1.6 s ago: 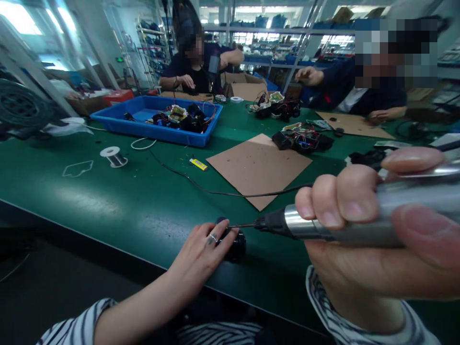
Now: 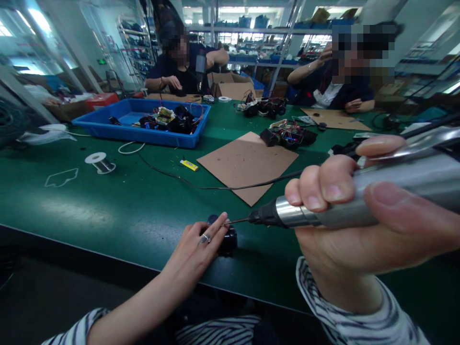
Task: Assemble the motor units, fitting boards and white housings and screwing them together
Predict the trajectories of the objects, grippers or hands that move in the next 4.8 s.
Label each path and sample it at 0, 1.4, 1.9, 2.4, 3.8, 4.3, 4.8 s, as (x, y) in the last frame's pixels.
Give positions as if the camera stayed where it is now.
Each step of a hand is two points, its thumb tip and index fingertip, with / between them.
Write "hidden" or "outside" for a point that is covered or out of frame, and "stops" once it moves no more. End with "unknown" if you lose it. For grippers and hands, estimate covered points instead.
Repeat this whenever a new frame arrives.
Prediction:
electric screwdriver: (402, 190) hidden (275, 132) (246, 149) (453, 231) hidden hidden
closed black and white motor unit: (224, 237) (223, 236) (225, 237) (221, 240) (207, 227) (216, 225) (227, 223)
left hand: (211, 244)/(228, 224) (213, 245)/(222, 223) (219, 247)/(222, 225) (217, 246)/(220, 230) (256, 228)/(255, 226) (248, 229)/(249, 230) (223, 230)/(230, 219)
right hand: (378, 188)/(370, 153) (346, 160)/(355, 139) (238, 175)/(251, 165) (224, 191)/(250, 180) unknown

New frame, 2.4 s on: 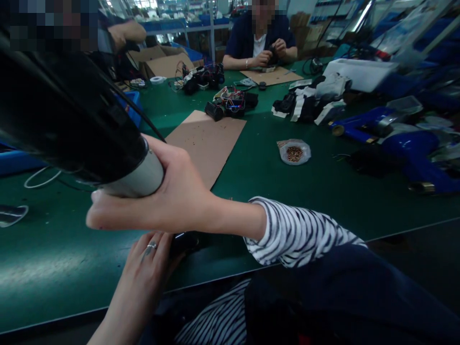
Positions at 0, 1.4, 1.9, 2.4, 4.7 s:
closed black and white motor unit: (181, 241) (159, 236) (167, 230) (176, 224) (168, 240)
left hand: (177, 249)/(177, 231) (209, 215)/(209, 213) (197, 222)/(200, 221) (165, 237)/(173, 221) (159, 233)/(165, 222)

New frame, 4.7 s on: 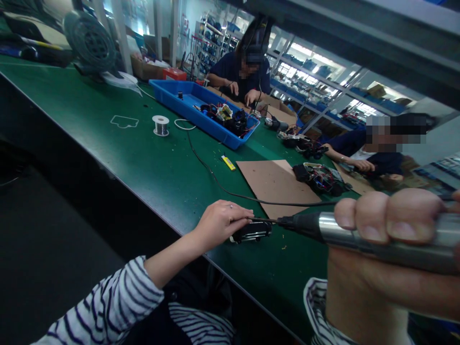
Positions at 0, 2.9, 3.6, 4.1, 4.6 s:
electric screwdriver: (402, 241) (427, 251) outside outside (390, 214)
right hand: outside (411, 242)/(421, 227) unknown

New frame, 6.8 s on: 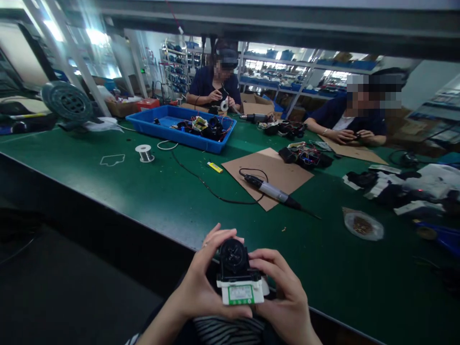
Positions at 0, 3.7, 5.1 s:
open black motor housing with wires: hidden (358, 94) (194, 212)
white housing with circuit board: hidden (294, 172) (220, 232)
left hand: (249, 329)/(233, 235) (234, 230)/(231, 207) (195, 222)/(191, 201)
right hand: (244, 295)/(250, 268) (391, 88)/(379, 95) (220, 242)/(212, 223)

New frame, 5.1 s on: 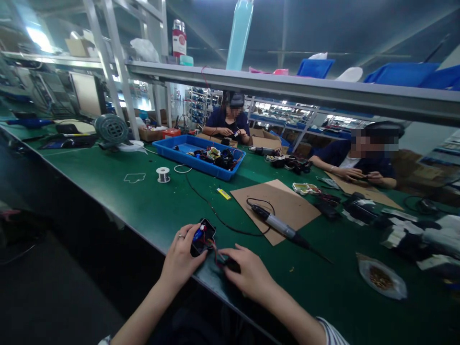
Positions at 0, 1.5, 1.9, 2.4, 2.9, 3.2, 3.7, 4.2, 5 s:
open black motor housing with wires: (202, 237) (231, 260) (232, 259) (236, 259) (236, 259) (236, 258) (236, 256) stops
white housing with circuit board: (228, 262) (272, 271) (272, 271) (264, 258) (264, 263) (265, 257) (287, 283) (268, 244) (262, 267)
left hand: (202, 247)/(201, 225) (225, 275)/(232, 248) (224, 272)/(231, 245) (232, 280)/(238, 260) (236, 278)/(241, 237) (234, 278)/(239, 234) (234, 276)/(237, 229) (230, 275)/(240, 236) (239, 275)/(250, 253)
right hand: (225, 273)/(219, 251) (240, 247)/(234, 245) (248, 239)/(242, 235) (253, 268)/(257, 268) (262, 281)/(268, 261) (269, 268)/(266, 252) (282, 284)/(281, 303) (280, 265)/(268, 266) (274, 271)/(271, 267)

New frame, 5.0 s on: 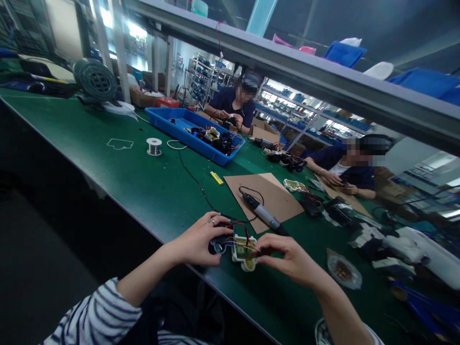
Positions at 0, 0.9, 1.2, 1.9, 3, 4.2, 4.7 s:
white housing with circuit board: (246, 252) (232, 261) (232, 261) (232, 261) (232, 261) (248, 244) (238, 246)
left hand: (221, 257)/(236, 237) (225, 240)/(230, 240) (223, 252)/(222, 231) (218, 245)/(221, 230) (222, 245)/(227, 234) (216, 241)/(226, 235) (216, 243)/(228, 233)
right hand: (256, 257)/(254, 253) (230, 238)/(222, 225) (233, 232)/(226, 223) (225, 232)/(223, 232) (236, 228)/(233, 222) (256, 226)/(251, 230) (224, 223)/(217, 225)

